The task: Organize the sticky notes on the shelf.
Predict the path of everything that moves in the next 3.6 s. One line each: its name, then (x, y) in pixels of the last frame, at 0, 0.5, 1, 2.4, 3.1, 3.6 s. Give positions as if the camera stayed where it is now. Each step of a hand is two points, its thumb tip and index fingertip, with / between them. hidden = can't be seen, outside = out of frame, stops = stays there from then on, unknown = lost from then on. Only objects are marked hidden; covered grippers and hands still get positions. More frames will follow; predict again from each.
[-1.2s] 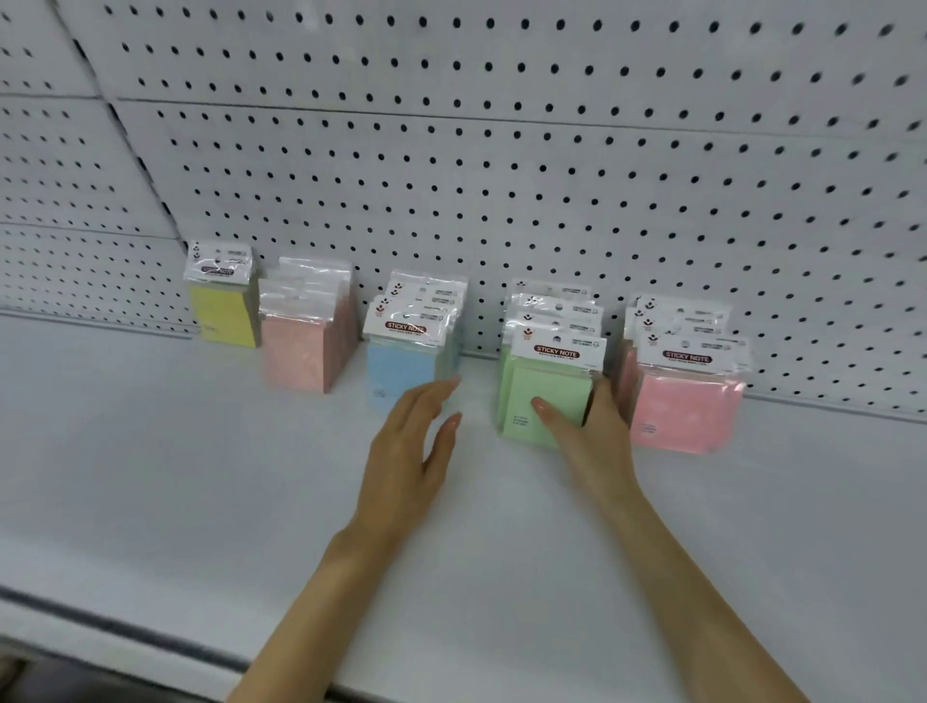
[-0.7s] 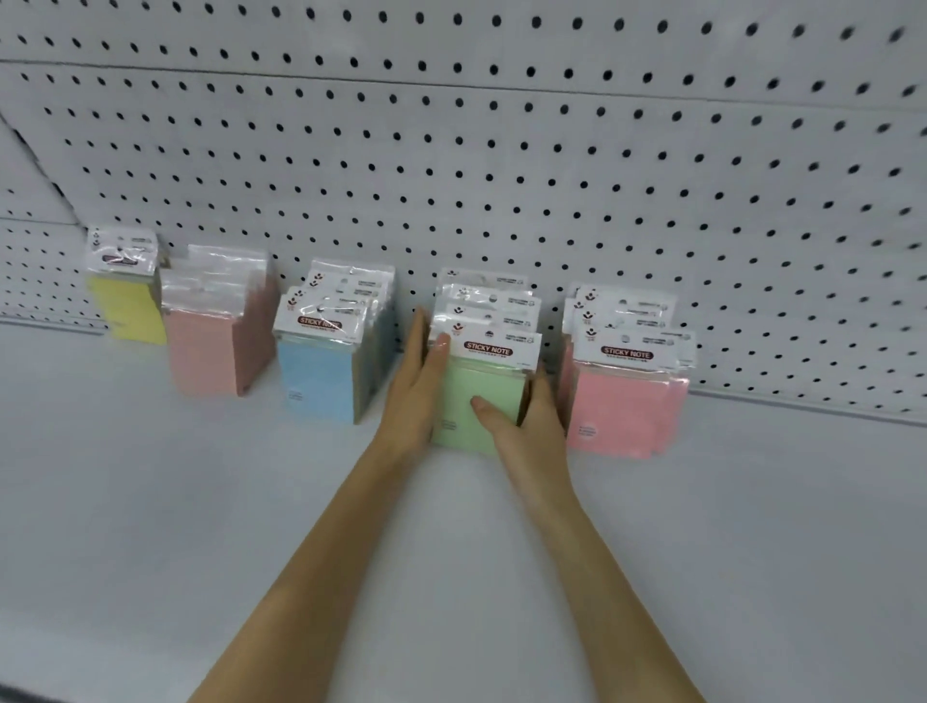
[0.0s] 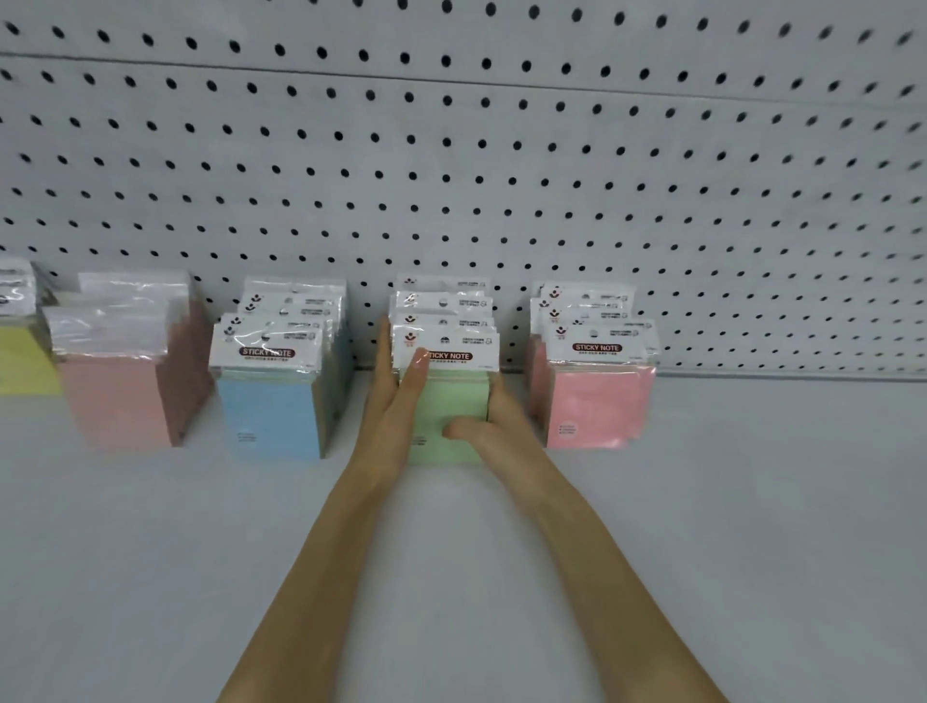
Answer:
stack of bright pink sticky note packs: (594, 380) (594, 380) (594, 380) (592, 376) (592, 376) (573, 378)
left hand: (424, 352)/(404, 309) (426, 381)/(407, 331) (416, 382)/(408, 336) (490, 432)/(479, 393) (579, 364)/(555, 334) (565, 369)/(565, 349)
right hand: (445, 435)/(449, 362) (446, 422)/(451, 369) (442, 416)/(462, 363) (598, 403)/(630, 348) (604, 399)/(621, 345) (582, 403)/(589, 346)

